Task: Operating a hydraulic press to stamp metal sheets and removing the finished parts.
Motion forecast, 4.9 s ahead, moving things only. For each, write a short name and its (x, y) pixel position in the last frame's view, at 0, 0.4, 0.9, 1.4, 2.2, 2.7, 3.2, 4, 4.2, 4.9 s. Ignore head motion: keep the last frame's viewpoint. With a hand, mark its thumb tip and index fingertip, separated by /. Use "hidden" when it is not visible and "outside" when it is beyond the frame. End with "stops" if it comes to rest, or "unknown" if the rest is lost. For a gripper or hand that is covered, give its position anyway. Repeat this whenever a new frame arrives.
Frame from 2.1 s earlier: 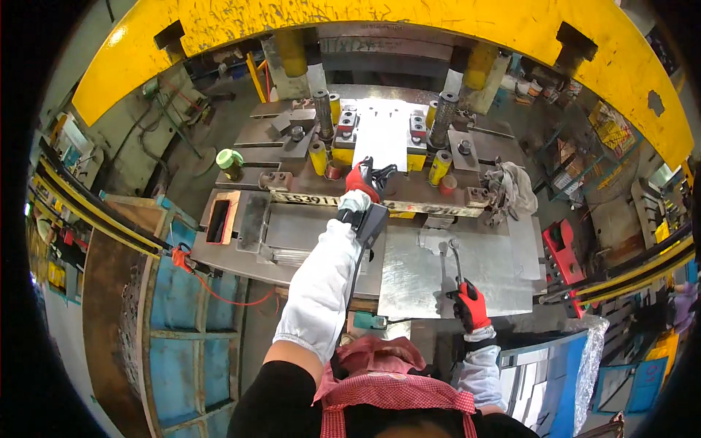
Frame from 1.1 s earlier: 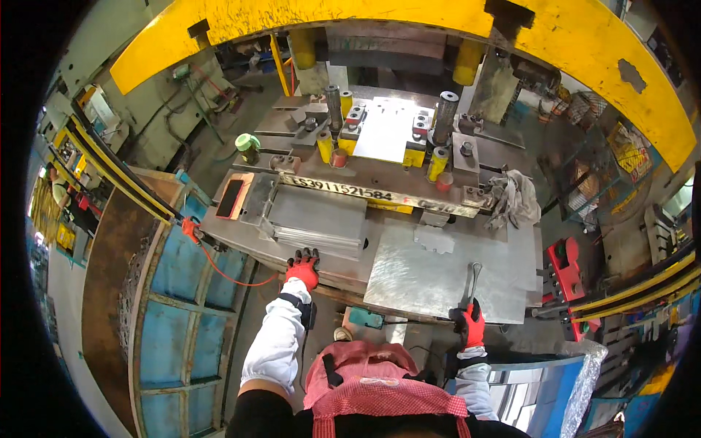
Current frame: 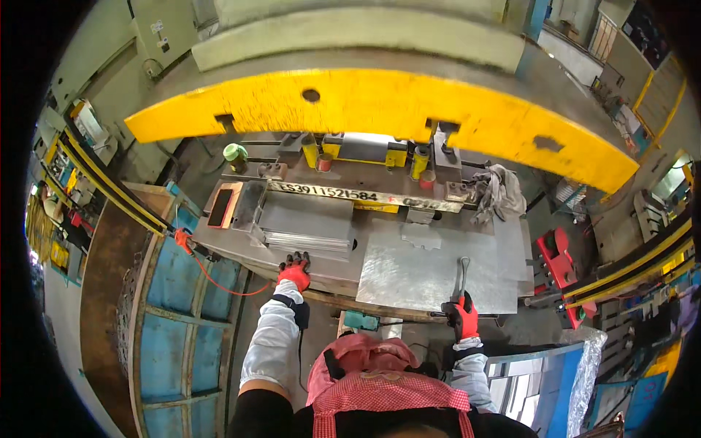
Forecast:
metal pickup wand: (464, 280) (463, 281) (466, 276) (391, 130) (440, 257) (422, 258) (394, 217) (404, 149) (433, 220) (463, 294)
rectangular metal sheet: (365, 146) (365, 146) (365, 146) (365, 146) (342, 132) (321, 245) (364, 220) (363, 143) stops
small stamped metal part: hidden hidden hidden (375, 112) (419, 234) stops
left hand: (309, 276)/(305, 260) (307, 276)/(304, 259) (306, 286)/(300, 262) (362, 226)/(360, 220) (334, 167)/(336, 162) (301, 198)/(307, 195) (325, 159)/(334, 157) (354, 173)/(369, 173) (349, 173)/(366, 172) (347, 169)/(362, 170)
right hand: (451, 305)/(458, 298) (450, 304)/(456, 298) (453, 306)/(460, 294) (399, 159)/(398, 152) (438, 284)/(439, 275) (422, 285)/(426, 247) (403, 257)/(402, 234) (400, 182)/(410, 162) (428, 256)/(437, 235) (457, 316)/(457, 314)

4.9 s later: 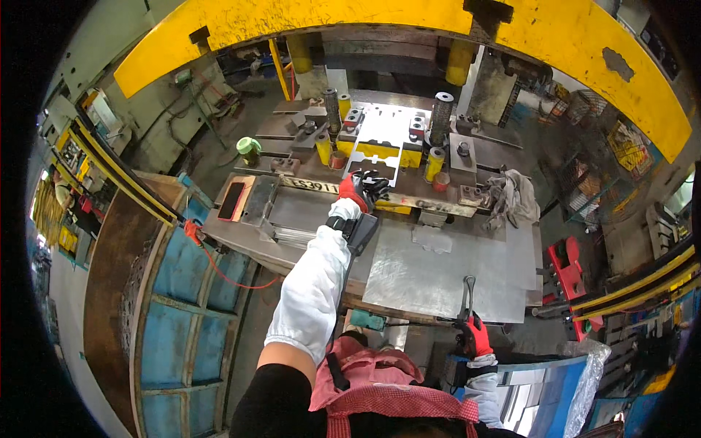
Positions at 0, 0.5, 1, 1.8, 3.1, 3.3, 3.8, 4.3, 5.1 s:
metal pickup wand: (471, 300) (469, 300) (464, 298) (466, 298) (450, 258) (451, 254) (375, 212) (377, 230) (403, 199)
rectangular metal sheet: (379, 145) (376, 143) (372, 144) (366, 146) (121, 256) (125, 275) hidden hidden hidden
rectangular metal sheet: (301, 210) (301, 210) (301, 210) (301, 210) (301, 210) (301, 210) (301, 210) (305, 218) (357, 137)
left hand: (361, 168)/(376, 169) (359, 167)/(374, 168) (365, 182)/(372, 177) (358, 180)/(368, 179) (138, 275)/(145, 273) (145, 253)/(152, 258) (323, 284)/(333, 281) (334, 264)/(337, 260) (351, 166)/(367, 170)
right hand: (463, 322)/(464, 320) (462, 321)/(463, 320) (457, 320)/(460, 316) (466, 323)/(475, 310) (455, 288)/(457, 273) (457, 278)/(458, 278) (391, 234)/(396, 229) (400, 259)/(394, 240) (414, 233)/(413, 224)

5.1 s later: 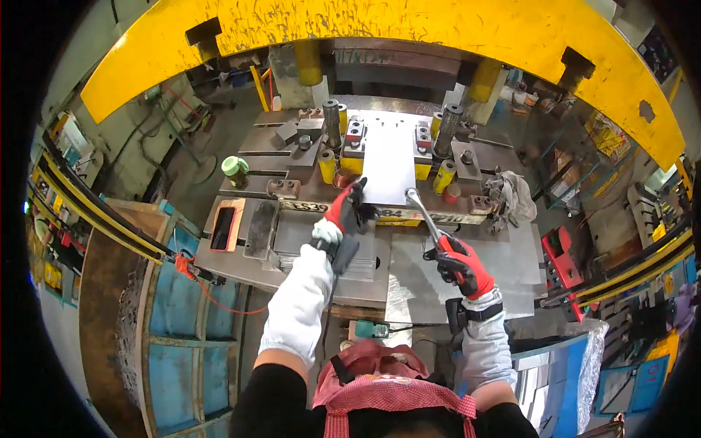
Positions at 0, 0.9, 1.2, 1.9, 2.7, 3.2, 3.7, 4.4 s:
metal pickup wand: (427, 219) (490, 288) (495, 296) (493, 295) (499, 297) (501, 279) (422, 146) (460, 266)
small stamped metal part: hidden hidden hidden hidden hidden hidden (399, 129) (441, 250)
left hand: (361, 185)/(380, 188) (366, 184)/(381, 188) (372, 187)/(379, 184) (364, 184)/(378, 188) (383, 181)/(391, 183) (375, 187)/(385, 186) (388, 187)/(396, 190) (380, 178)/(392, 180)
right hand: (443, 253)/(438, 243) (483, 313)/(487, 297) (489, 318)/(492, 307) (487, 319)/(488, 312) (492, 318)/(492, 310) (494, 315)/(504, 293) (426, 159)/(424, 162) (459, 290)/(458, 283)

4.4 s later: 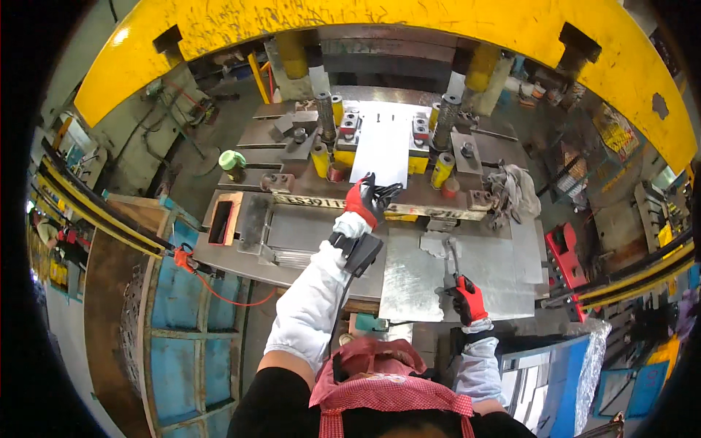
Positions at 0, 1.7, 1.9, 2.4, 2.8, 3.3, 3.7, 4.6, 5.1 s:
metal pickup wand: (456, 263) (482, 286) (484, 287) (484, 287) (484, 288) (483, 288) (436, 207) (456, 268) (463, 248)
rectangular metal sheet: (382, 146) (376, 138) (376, 138) (376, 138) (376, 138) (376, 138) (376, 138) (377, 138) (346, 234)
left hand: (370, 173)/(383, 175) (316, 293)/(316, 279) (318, 294)/(316, 278) (319, 294)/(316, 276) (318, 291)/(315, 275) (315, 293)/(311, 278) (323, 298)/(318, 280) (377, 157)/(387, 156) (301, 209)/(292, 191)
right hand: (454, 288)/(453, 280) (472, 313)/(477, 309) (471, 313)/(477, 309) (474, 313)/(477, 304) (473, 312)/(477, 310) (476, 313)/(479, 302) (440, 252)/(444, 227) (462, 295)/(460, 283) (470, 299)/(481, 259)

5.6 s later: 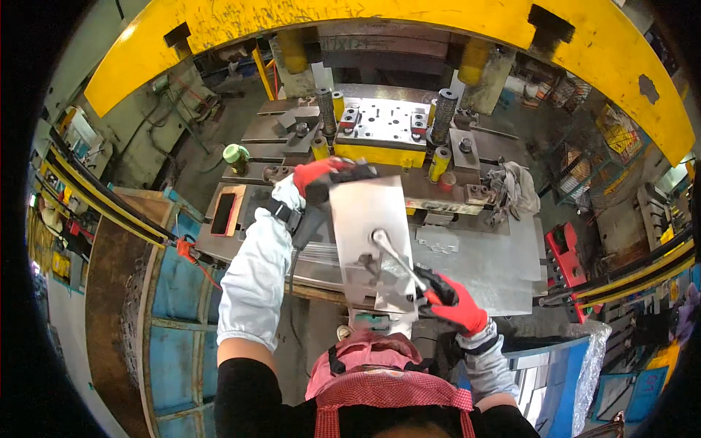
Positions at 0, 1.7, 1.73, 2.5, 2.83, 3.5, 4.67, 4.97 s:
metal pickup wand: (401, 263) (479, 289) (479, 288) (479, 291) (478, 291) (479, 290) (388, 148) (438, 267)
rectangular metal sheet: (375, 246) (379, 148) (378, 147) (378, 147) (379, 150) (378, 149) (347, 181) (238, 309)
small stamped metal part: hidden hidden hidden hidden hidden hidden (366, 127) (427, 244)
left hand: (332, 192)/(338, 175) (363, 178)/(382, 180) (363, 178)/(382, 180) (361, 179)/(380, 181) (357, 177)/(378, 179) (355, 176)/(376, 179) (334, 234)/(339, 222) (213, 311)/(215, 304)
right hand: (430, 308)/(422, 270) (471, 313)/(473, 309) (471, 312)/(473, 309) (471, 312)/(474, 314) (471, 312)/(472, 311) (473, 310)/(472, 304) (406, 188)/(401, 179) (448, 307)/(448, 278)

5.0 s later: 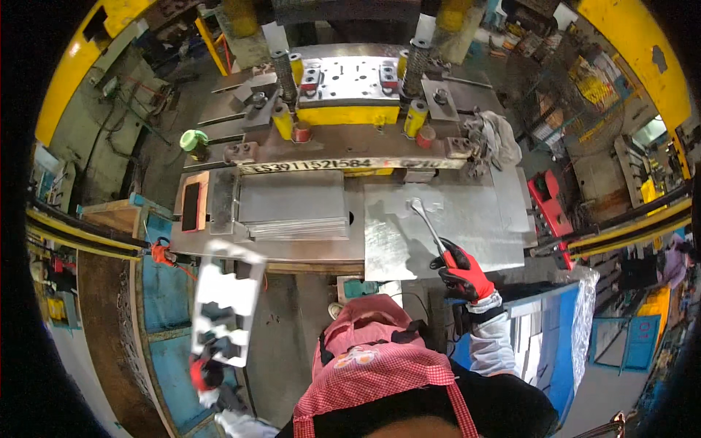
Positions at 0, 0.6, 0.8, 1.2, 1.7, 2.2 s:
metal pickup wand: (430, 228) (445, 217) (432, 235) (355, 184) (356, 186) (359, 203)
rectangular metal sheet: (228, 303) (128, 321) hidden hidden hidden hidden
rectangular metal sheet: (291, 197) (291, 197) (291, 197) (291, 197) (289, 202) (279, 214)
left hand: (203, 311)/(204, 302) (182, 282)/(184, 275) (280, 266)/(284, 261) (339, 243)/(354, 244) (331, 215)/(353, 220) (301, 210)/(314, 208)
right hand: (446, 269)/(442, 239) (453, 255)/(453, 235) (443, 278)/(442, 249) (379, 208)/(375, 197) (376, 210)/(372, 192) (392, 243)/(383, 215)

